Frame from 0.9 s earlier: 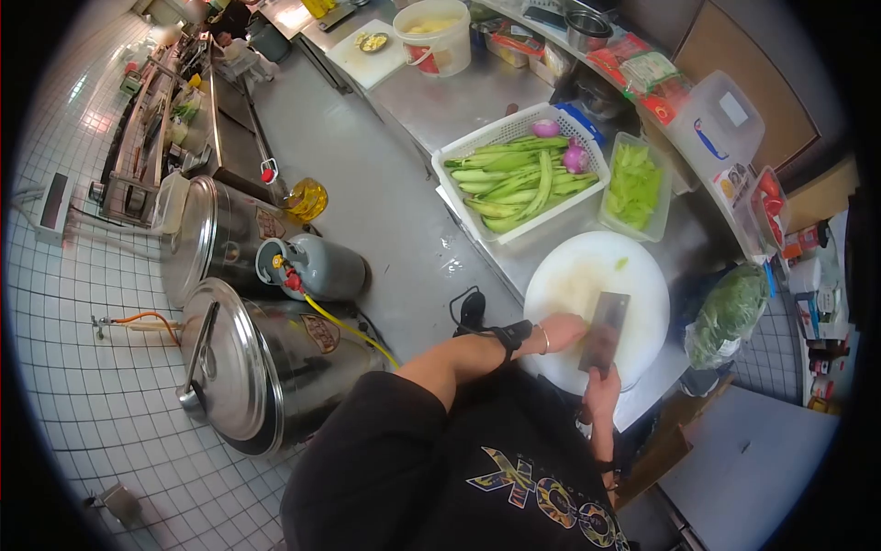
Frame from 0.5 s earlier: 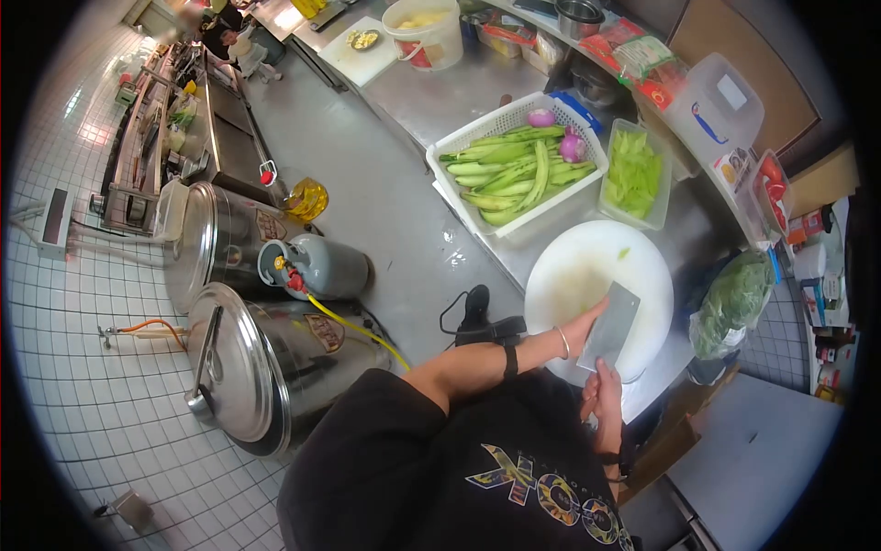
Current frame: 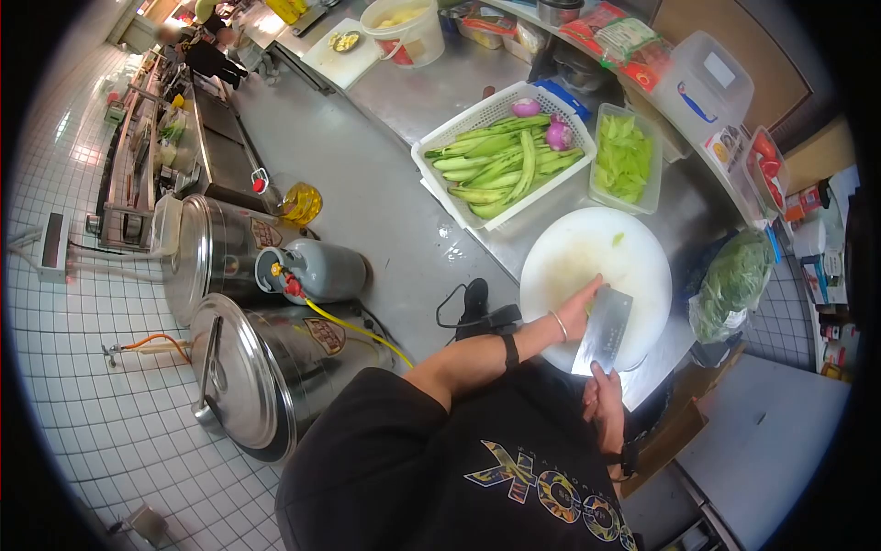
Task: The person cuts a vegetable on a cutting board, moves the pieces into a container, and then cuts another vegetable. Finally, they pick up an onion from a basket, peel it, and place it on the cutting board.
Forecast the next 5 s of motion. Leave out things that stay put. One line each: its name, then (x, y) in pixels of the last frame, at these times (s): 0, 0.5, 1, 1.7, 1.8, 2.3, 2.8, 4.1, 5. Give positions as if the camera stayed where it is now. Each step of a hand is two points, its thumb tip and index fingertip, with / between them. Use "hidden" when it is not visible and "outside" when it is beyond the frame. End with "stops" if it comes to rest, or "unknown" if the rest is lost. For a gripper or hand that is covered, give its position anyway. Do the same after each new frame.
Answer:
steel cleaver: (604, 332) (610, 349) (620, 354) (614, 343) (602, 331) (642, 242) (643, 320) (643, 298) (628, 272)
purple onion: (559, 135) (559, 135) (559, 135) (559, 135) (559, 135) (559, 135) (559, 135) (559, 133) (522, 117)
left hand: (599, 275)/(615, 290) (595, 270)/(599, 281) (618, 277)/(618, 257) (590, 320)/(599, 287) (598, 329)/(604, 293) (653, 196)/(655, 177) (569, 218)/(566, 212) (558, 130)/(552, 116) (542, 99)/(534, 100)
right hand: (595, 363)/(597, 371) (597, 377)/(596, 385) (605, 378)/(602, 388) (593, 368)/(594, 370) (579, 360)/(584, 358) (623, 287)/(628, 286) (633, 358)/(641, 344) (626, 324)/(631, 329) (616, 305)/(631, 288)

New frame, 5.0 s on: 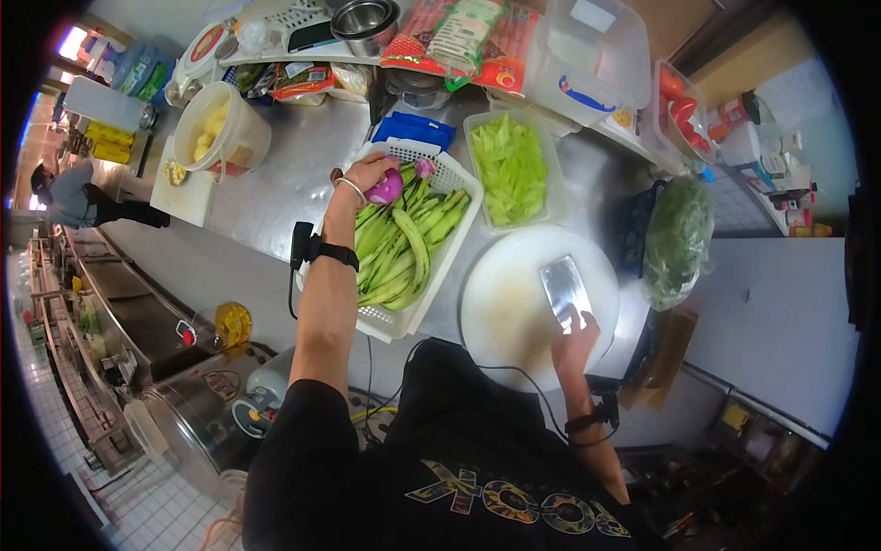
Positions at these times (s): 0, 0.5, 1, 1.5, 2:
purple onion: (384, 185) (377, 185) (379, 226) (512, 319) (509, 316)
purple onion: (387, 166) (390, 164) (393, 190) (521, 287) (515, 281)
left hand: (396, 161)/(387, 157) (373, 157)/(383, 155) (371, 196)/(384, 180) (524, 305)/(525, 285) (446, 263)/(458, 266)
right hand: (565, 326)/(573, 305) (412, 171)/(415, 163) (553, 253)/(552, 249) (634, 364)/(652, 355) (574, 355)/(579, 332)

